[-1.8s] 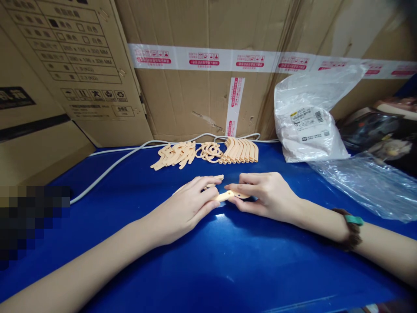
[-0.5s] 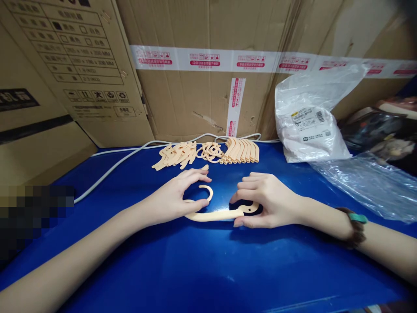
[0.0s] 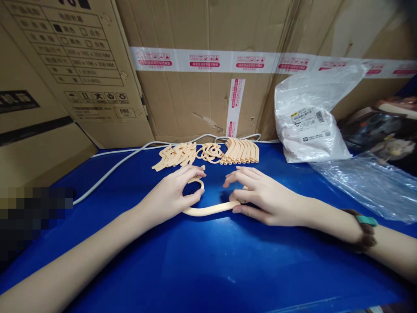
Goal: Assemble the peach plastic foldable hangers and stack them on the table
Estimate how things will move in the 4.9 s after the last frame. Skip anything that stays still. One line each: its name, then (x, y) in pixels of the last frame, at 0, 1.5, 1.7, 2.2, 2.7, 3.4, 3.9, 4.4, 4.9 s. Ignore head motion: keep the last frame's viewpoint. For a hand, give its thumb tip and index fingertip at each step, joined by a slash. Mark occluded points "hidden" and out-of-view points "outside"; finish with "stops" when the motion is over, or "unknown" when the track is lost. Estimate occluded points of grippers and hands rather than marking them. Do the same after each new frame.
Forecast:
peach foldable hanger: (208, 210) (206, 214) (208, 211) (206, 204) (216, 213) (219, 193) stops
left hand: (202, 190)/(207, 179) (202, 187)/(204, 180) (208, 195)/(210, 184) (205, 185)/(215, 186) (204, 200)/(218, 183) (216, 212)/(219, 176) (216, 214)/(218, 176) (211, 210)/(218, 177) (211, 210)/(217, 176)
right hand: (235, 209)/(234, 208) (237, 219)/(221, 217) (238, 207)/(222, 206) (234, 199)/(223, 202) (230, 211)/(224, 199) (233, 187)/(238, 194) (233, 187)/(244, 197) stops

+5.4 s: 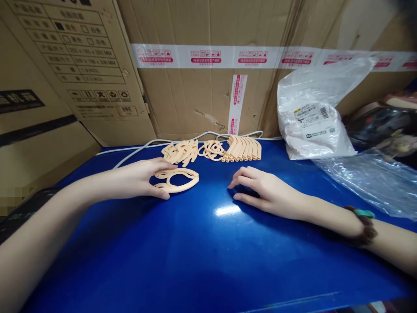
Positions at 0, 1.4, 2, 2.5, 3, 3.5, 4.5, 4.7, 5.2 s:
peach curved hanger arm: hidden hidden hidden hidden (258, 150) (262, 152) (239, 207) stops
left hand: (172, 194)/(178, 167) (172, 185)/(176, 168) (175, 185)/(183, 167) (224, 215)/(229, 193) (221, 213)/(226, 193) (221, 212)/(227, 192) (221, 208)/(215, 209) stops
right hand: (236, 197)/(230, 191) (237, 198)/(229, 192) (237, 198)/(230, 192) (245, 168)/(243, 168) (258, 141)/(260, 139) (259, 146)/(261, 140) (230, 198)/(231, 194) (230, 166)/(236, 172) (214, 148)/(220, 151)

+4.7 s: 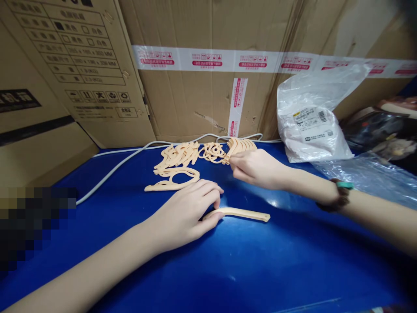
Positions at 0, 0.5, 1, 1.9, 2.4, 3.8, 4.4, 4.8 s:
peach curved hanger arm: (242, 212) (241, 212) (237, 213) (237, 213) (237, 213) (238, 212) (228, 204) (192, 202)
peach hanger hook: hidden (212, 150) (213, 151) (231, 177) (232, 176) (236, 165) (236, 165) (233, 168)
left hand: (223, 212)/(218, 213) (222, 213)/(218, 214) (221, 222)/(215, 216) (227, 196)/(224, 189) (232, 200)/(224, 202) (217, 199)/(208, 213) (215, 185)/(210, 186) (212, 173)/(213, 186)
right hand: (232, 169)/(238, 176) (216, 151)/(221, 153) (220, 149)/(221, 150) (236, 172)/(237, 177) (233, 171)/(235, 172) (230, 172)/(234, 182) (229, 173)/(231, 182) (227, 179)/(226, 181)

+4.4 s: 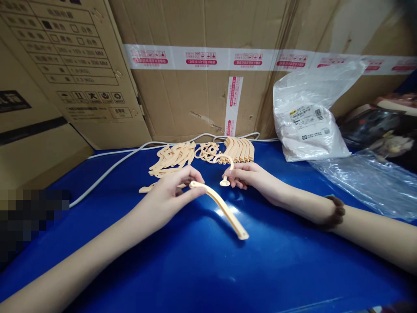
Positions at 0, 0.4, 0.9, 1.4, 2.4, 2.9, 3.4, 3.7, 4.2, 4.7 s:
peach curved hanger arm: (222, 205) (184, 204) (201, 198) (205, 196) stops
left hand: (208, 187)/(203, 187) (204, 174)/(207, 187) (213, 203)/(213, 203) (214, 198)/(205, 209) (212, 204)/(211, 202) (213, 203)/(215, 200) stops
right hand: (224, 173)/(225, 183) (221, 180)/(220, 181) (222, 182)/(223, 177) (223, 180)/(224, 170) (223, 182)/(223, 169) (223, 184)/(220, 173) (222, 182)/(223, 171) (223, 182)/(219, 158) stops

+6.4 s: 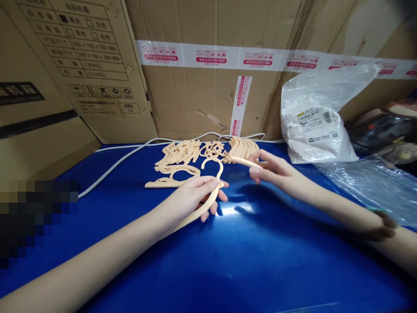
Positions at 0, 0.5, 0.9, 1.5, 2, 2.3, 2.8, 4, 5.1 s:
peach curved hanger arm: (195, 214) (194, 215) (195, 220) (195, 223) (194, 222) (193, 221) (194, 217) (208, 198) (211, 202)
peach hanger hook: (218, 163) (217, 164) (225, 170) (225, 170) (223, 169) (221, 166) (222, 163) (227, 169) (231, 172)
peach curved hanger arm: (246, 163) (234, 192) (237, 192) (237, 191) (235, 196) (234, 195) (234, 195) (237, 199) (242, 174)
left hand: (222, 180)/(230, 189) (221, 181)/(230, 186) (230, 186)/(236, 191) (230, 188)/(233, 192) (228, 188)/(232, 193) (225, 186)/(230, 191) (225, 186)/(232, 184) (227, 193)/(220, 207) (232, 204)/(215, 212)
right hand: (251, 171)/(249, 169) (244, 196)/(230, 189) (247, 195)/(235, 188) (247, 194)/(236, 187) (247, 200)/(233, 192) (246, 202)/(232, 192) (246, 202)/(236, 197) (247, 205)/(232, 198) (246, 200)/(231, 188)

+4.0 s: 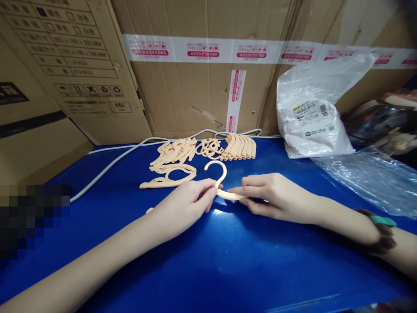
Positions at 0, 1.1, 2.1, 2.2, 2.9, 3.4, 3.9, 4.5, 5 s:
peach curved hanger arm: (202, 197) (206, 200) (229, 209) (229, 208) (233, 202) (230, 201) (226, 197) (226, 203) (225, 191)
peach hanger hook: (222, 166) (225, 169) (229, 175) (231, 176) (233, 180) (231, 178) (234, 169) (235, 178) (233, 168)
peach curved hanger arm: (232, 197) (236, 171) (231, 168) (230, 167) (231, 173) (227, 173) (238, 163) (240, 171) (239, 161)
small peach hanger end piece: hidden hidden hidden hidden hidden hidden (174, 142) (172, 119) (203, 166)
left hand: (222, 191)/(215, 205) (227, 201)/(210, 211) (229, 216)/(233, 200) (227, 214)/(227, 205) (218, 204)/(224, 204) (199, 160)/(196, 161) (179, 144)/(173, 145) (171, 123)/(170, 123) (203, 168)/(202, 173)
right hand: (242, 202)/(227, 195) (241, 197)/(226, 185) (247, 184)/(240, 184) (249, 183)/(241, 182) (250, 176)/(245, 179) (239, 197)/(231, 189) (236, 202)/(237, 202) (237, 208)/(238, 209) (228, 197)/(222, 188)

